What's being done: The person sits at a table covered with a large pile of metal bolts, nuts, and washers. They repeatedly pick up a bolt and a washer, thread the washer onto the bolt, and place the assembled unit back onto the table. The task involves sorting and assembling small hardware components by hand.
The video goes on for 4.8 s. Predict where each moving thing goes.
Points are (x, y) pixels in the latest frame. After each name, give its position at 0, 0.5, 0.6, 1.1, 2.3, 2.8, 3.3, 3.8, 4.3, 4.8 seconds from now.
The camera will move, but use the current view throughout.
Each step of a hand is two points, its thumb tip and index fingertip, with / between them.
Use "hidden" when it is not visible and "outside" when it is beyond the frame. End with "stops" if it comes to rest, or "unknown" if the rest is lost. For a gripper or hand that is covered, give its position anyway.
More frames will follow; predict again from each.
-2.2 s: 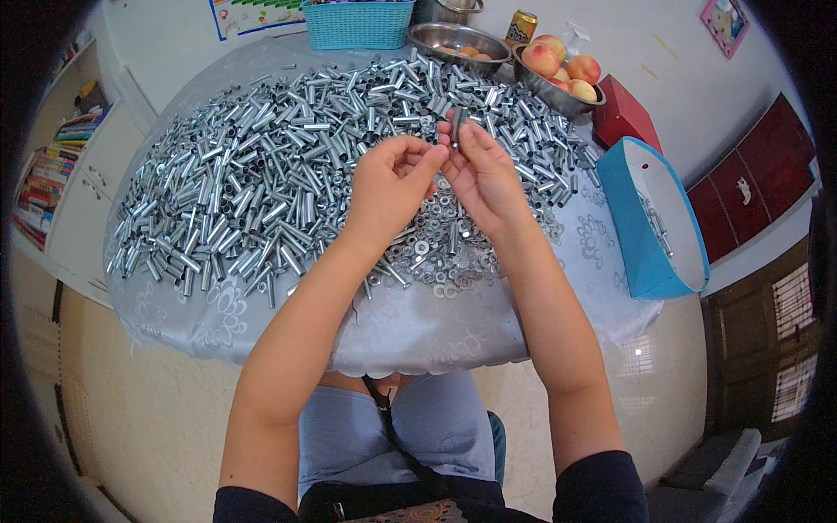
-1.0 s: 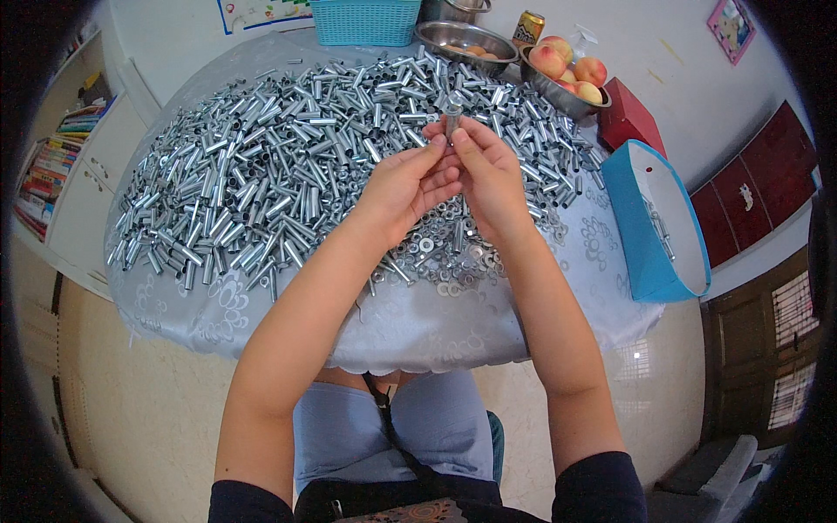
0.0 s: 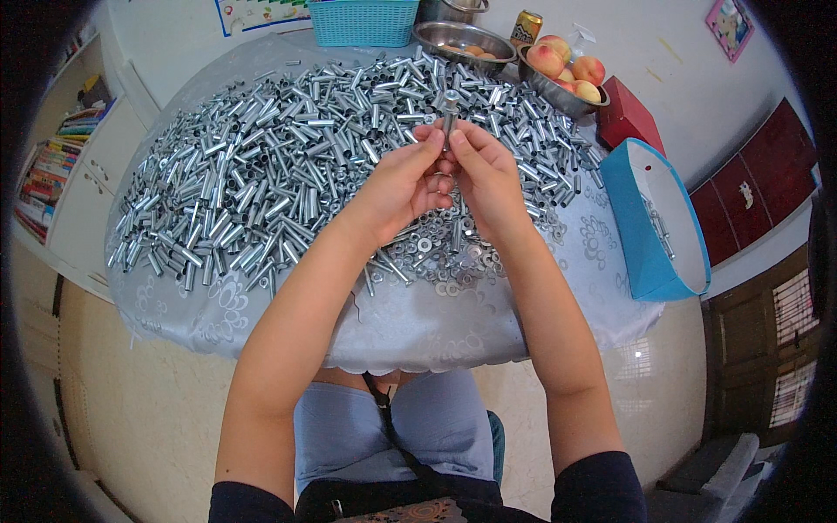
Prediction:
silver expansion bolt with sleeve and nut: (449, 122) (455, 123) (456, 123) (475, 136) (447, 146) (446, 147) (446, 145) (449, 150) (447, 150) (432, 161)
left hand: (434, 131)/(450, 155) (441, 134)/(453, 165) (443, 135)/(455, 164) (461, 151)/(468, 183) (428, 151)/(430, 154) (429, 149)/(432, 157) (427, 145)/(430, 158) (430, 148)/(433, 163) (432, 144)/(434, 166) (420, 132)/(414, 172)
right hand: (456, 131)/(434, 125) (464, 130)/(432, 129) (467, 130)/(437, 126) (512, 113)/(470, 97) (469, 136)/(465, 170) (470, 135)/(457, 154) (464, 146)/(461, 147) (461, 160)/(458, 148) (459, 158)/(452, 152) (439, 162)/(444, 189)

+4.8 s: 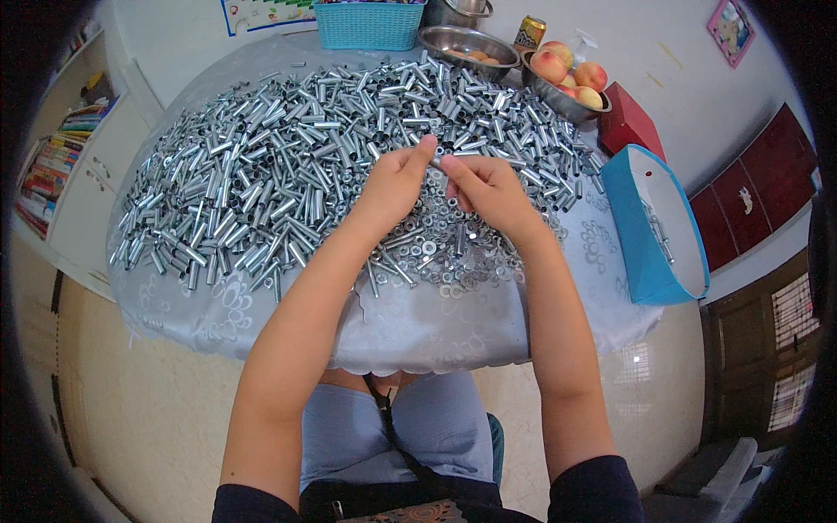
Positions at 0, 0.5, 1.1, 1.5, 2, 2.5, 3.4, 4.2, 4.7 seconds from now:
silver expansion bolt with sleeve and nut: (438, 165) (445, 153) (441, 147) (441, 150) (438, 150) (447, 148) (444, 152) (461, 145) hidden
right hand: (445, 166)/(449, 193) (467, 136)/(475, 179) (452, 153)/(452, 165) (445, 174)/(451, 163) (445, 165)/(459, 169) (467, 142)/(476, 187) (453, 163)/(468, 168) (486, 129)/(493, 168) (635, 156)/(620, 152)

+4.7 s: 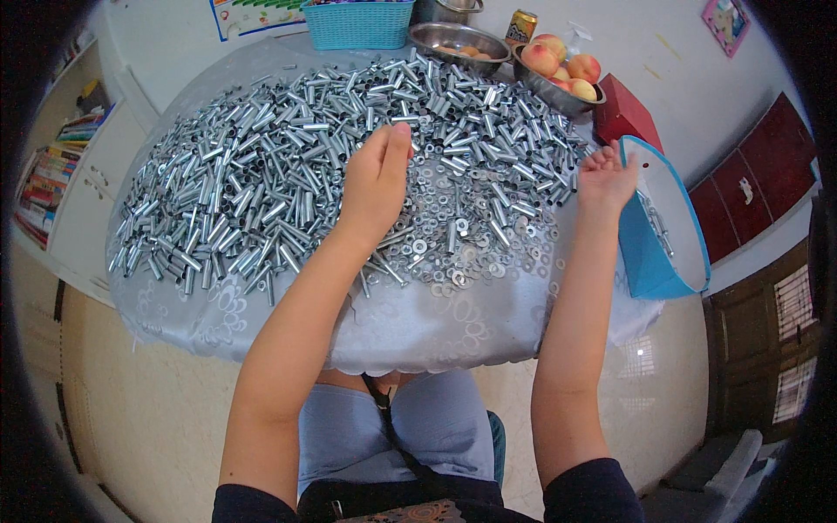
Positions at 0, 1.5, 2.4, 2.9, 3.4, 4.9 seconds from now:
silver metal sleeve tube: (451, 237) (451, 237) (451, 237) hidden hidden (423, 157)
silver threaded bolt: hidden hidden (456, 201) (479, 132) (496, 151) (441, 150)
left hand: (401, 129)/(406, 158) (409, 152)/(401, 153) (465, 262)/(434, 247) (461, 241)/(453, 218) (450, 227)/(455, 213) (437, 165)/(435, 149)
right hand: (630, 148)/(614, 144) (470, 211)/(461, 197) (463, 205)/(455, 194) (474, 140)/(479, 127) (503, 130)/(490, 129) (455, 147)/(448, 138)

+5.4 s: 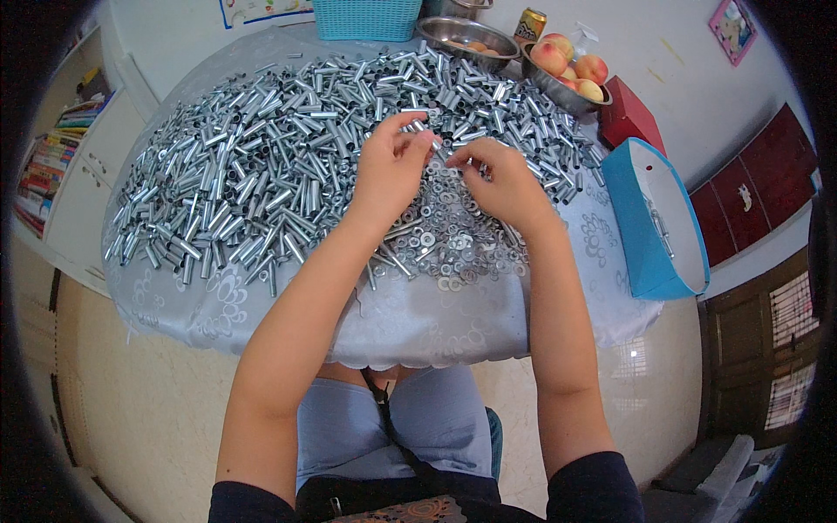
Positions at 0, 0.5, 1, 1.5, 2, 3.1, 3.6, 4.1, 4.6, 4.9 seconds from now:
silver metal sleeve tube: (421, 136) (423, 136) (428, 133) (437, 138) (437, 138) (442, 138) (429, 132) (416, 123) (425, 129) (428, 131)
silver threaded bolt: (438, 143) (443, 137) (447, 133) (455, 139) (456, 138) (459, 138) (443, 127) (431, 116) (441, 126) (443, 128)
flat metal washer: hidden (443, 192) (469, 140) (464, 138) (467, 137) (455, 138) hidden hidden hidden hidden
small metal lock washer: hidden hidden hidden hidden hidden hidden hidden hidden (458, 185) (455, 157)
left hand: (428, 136)/(426, 121) (415, 126)/(418, 130) (417, 127)/(419, 139) (425, 131)/(425, 144) (426, 130)/(424, 144) (429, 130)/(433, 141) (414, 126)/(423, 138) (402, 121)/(416, 132) (409, 126)/(420, 139) (414, 128)/(423, 142)
right hand: (470, 172)/(456, 162) (452, 203)/(445, 189) (472, 146)/(471, 138) (473, 145)/(468, 135) (475, 142)/(470, 133) (462, 144)/(450, 126) (449, 160)/(446, 111) (466, 181)/(463, 163) (465, 190)/(466, 185) (464, 165)/(464, 159)

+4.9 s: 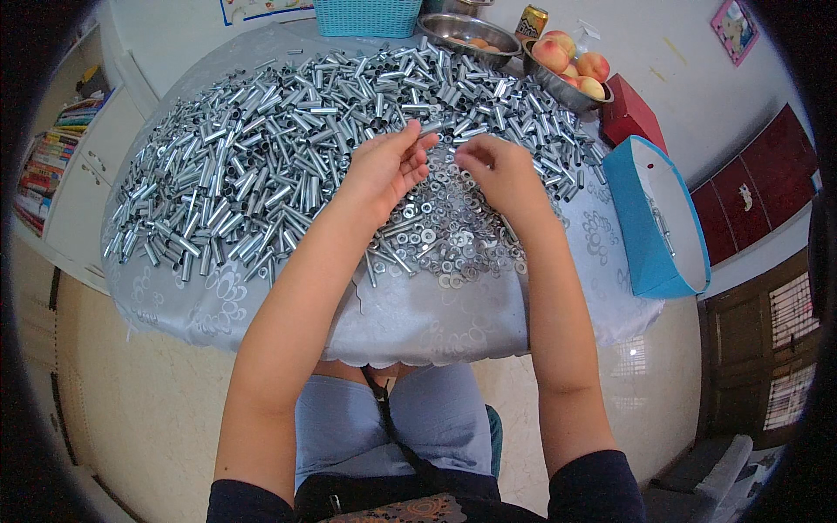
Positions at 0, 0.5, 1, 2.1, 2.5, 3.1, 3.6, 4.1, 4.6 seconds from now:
silver metal sleeve tube: (429, 127) (439, 133) (439, 131) (436, 127) (438, 130) (440, 131) (442, 132) (443, 131) (449, 135)
silver threaded bolt: (445, 124) (454, 129) (453, 127) (452, 122) (454, 125) (455, 125) (458, 127) (460, 126) (464, 133)
small metal lock washer: (456, 153) (461, 126) (454, 124) hidden hidden hidden hidden hidden hidden
silver hex nut: hidden hidden hidden hidden hidden (460, 170) (471, 122) (470, 122) (471, 132)
left hand: (415, 124)/(424, 138) (428, 130)/(426, 139) (426, 127)/(431, 139) (420, 123)/(432, 133) (424, 126)/(434, 135) (425, 127)/(433, 137) (425, 129)/(432, 141) (426, 127)/(431, 139) (432, 131)/(437, 140)
right hand: (465, 161)/(465, 156) (475, 135)/(470, 121) (471, 139)/(463, 121) (482, 176)/(478, 167) (475, 180)/(472, 169) (463, 176)/(472, 168) (478, 127)/(472, 121) (478, 122)/(470, 115) (484, 126)/(468, 122)

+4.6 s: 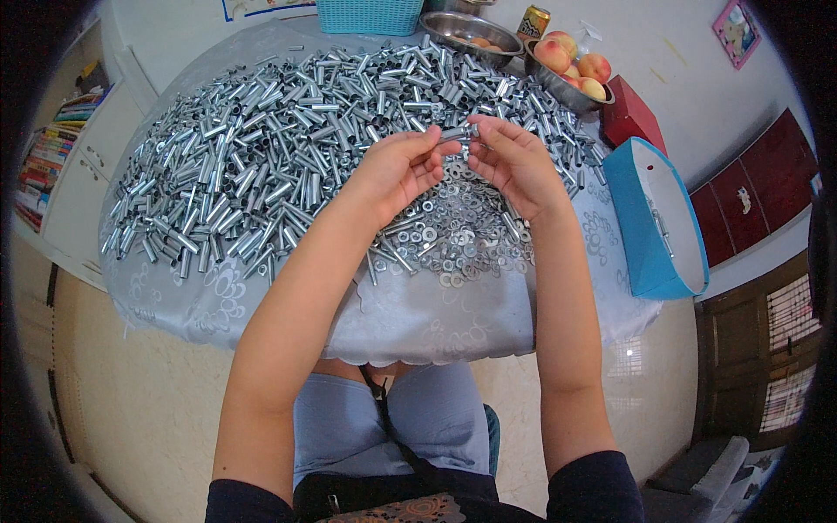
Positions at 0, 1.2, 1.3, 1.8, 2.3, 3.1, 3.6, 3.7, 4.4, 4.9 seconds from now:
silver metal sleeve tube: (451, 133) (447, 138) (446, 138) (446, 137) (452, 145) (445, 149) (443, 145) (448, 143) (466, 142) (472, 142)
left hand: (434, 130)/(439, 139) (433, 132)/(432, 143) (431, 132)/(432, 140) (431, 134)/(433, 142) (438, 132)/(434, 146) (434, 131)/(429, 147) (434, 127)/(428, 146) (434, 126)/(428, 145) (454, 137)/(442, 144) (454, 134)/(450, 140)
right hand: (486, 125)/(470, 121) (467, 136)/(465, 132) (467, 139)/(465, 133) (461, 145)/(459, 141) (458, 148)/(466, 156) (457, 148)/(461, 161) (455, 152)/(459, 151) (456, 145)/(458, 149) (475, 124)/(461, 137) (485, 118)/(480, 155)

